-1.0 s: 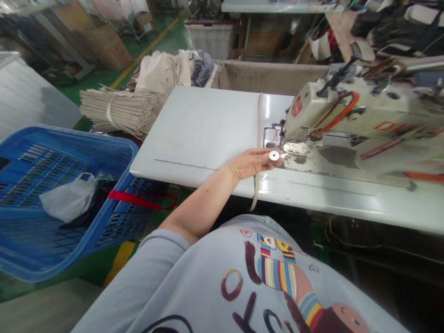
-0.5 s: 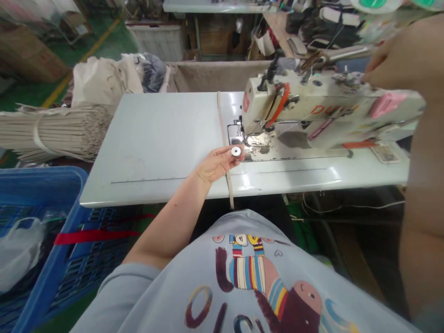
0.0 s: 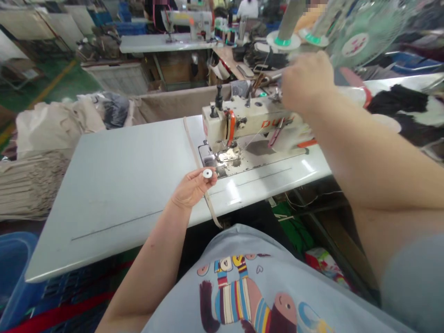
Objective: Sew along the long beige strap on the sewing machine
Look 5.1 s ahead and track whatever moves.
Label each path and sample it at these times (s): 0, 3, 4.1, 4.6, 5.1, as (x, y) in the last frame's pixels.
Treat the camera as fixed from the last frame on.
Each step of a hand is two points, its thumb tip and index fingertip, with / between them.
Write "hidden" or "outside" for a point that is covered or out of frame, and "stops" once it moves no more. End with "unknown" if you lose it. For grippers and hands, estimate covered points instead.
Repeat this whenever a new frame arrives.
round metal bobbin: (207, 174) hidden (201, 169) (197, 169) (199, 172)
thread snips: hidden (296, 103) (225, 192) (240, 197) (303, 195)
right hand: (288, 83)/(306, 88) (302, 108)/(300, 118) (225, 190)/(231, 197) (227, 196)/(232, 204) (301, 193)/(302, 183)

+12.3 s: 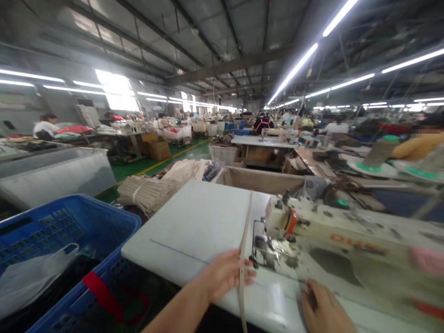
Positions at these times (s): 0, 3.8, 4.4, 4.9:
long beige strap: (242, 259) (243, 253) (234, 251) (229, 249)
thread snips: (312, 297) outside (277, 270) hidden
left hand: (246, 262)/(247, 258) (244, 239)/(240, 247) (237, 258)/(237, 258) (234, 255)/(234, 253)
right hand: (306, 289)/(304, 282) (403, 311)/(391, 300) (277, 272)/(280, 278) (271, 264)/(276, 269)

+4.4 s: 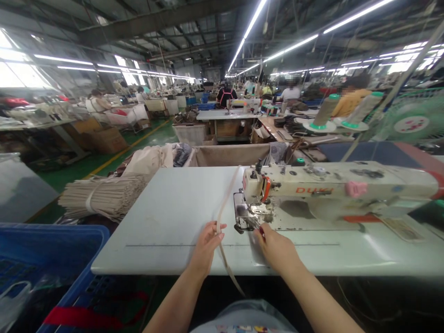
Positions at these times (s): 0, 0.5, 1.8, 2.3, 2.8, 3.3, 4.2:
long beige strap: (219, 226) (213, 226) (231, 226) (237, 226) (222, 225) (229, 228) (231, 228)
thread snips: (257, 228) hidden (250, 236) (246, 238) (246, 232) (239, 242) (242, 245)
left hand: (222, 231)/(223, 231) (219, 230)/(219, 227) (238, 239)/(236, 230) (245, 245)/(243, 234) (228, 239)/(223, 236) (231, 245)/(233, 245) (234, 245)/(235, 247)
right hand: (257, 229)/(259, 232) (252, 224)/(256, 226) (251, 238)/(251, 240) (249, 241)/(247, 240) (248, 236)/(251, 240) (239, 243)/(243, 248) (240, 244)/(243, 249)

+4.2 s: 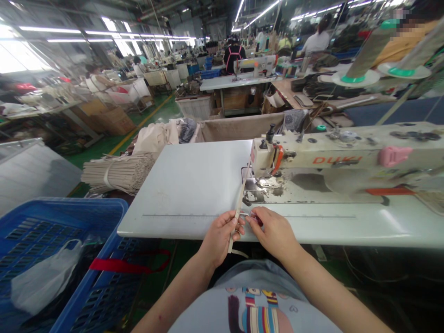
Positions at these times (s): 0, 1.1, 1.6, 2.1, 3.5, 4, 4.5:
long beige strap: (239, 202) (241, 202) (241, 203) (244, 203) (243, 202) (234, 203) (257, 199)
thread snips: (250, 216) (252, 218) (256, 214) (259, 212) hidden (254, 232) (282, 224)
left hand: (242, 217)/(244, 218) (241, 218)/(244, 219) (244, 220)/(246, 217) (244, 222)/(246, 219) (244, 219)/(246, 219) (240, 210)/(235, 210) (270, 244)/(276, 226)
right hand: (249, 216)/(252, 220) (249, 219)/(255, 228) (247, 219)/(248, 212) (247, 214)/(248, 222) (252, 214)/(253, 224) (247, 230)/(245, 234) (270, 220)/(267, 223)

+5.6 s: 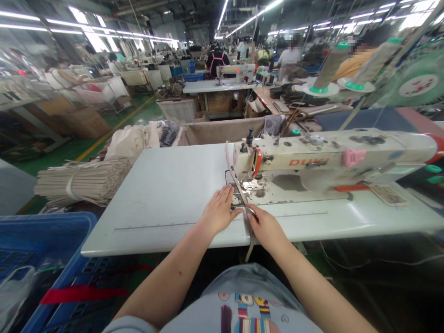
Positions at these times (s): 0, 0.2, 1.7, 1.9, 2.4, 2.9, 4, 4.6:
thread snips: (251, 212) (250, 211) hidden hidden hidden hidden (260, 212) (263, 219)
left hand: (242, 209)/(234, 188) (242, 209)/(235, 187) (241, 203)/(240, 188) (241, 204)/(240, 188) (238, 201)/(241, 188) (238, 201)/(242, 188) (233, 204)/(243, 202) (232, 204)/(242, 201)
right hand: (249, 212)/(245, 204) (247, 211)/(244, 204) (246, 205)/(243, 196) (246, 207)/(244, 196) (251, 223)/(247, 208) (252, 220)/(250, 219) (266, 221)/(264, 216) (264, 225)/(262, 216)

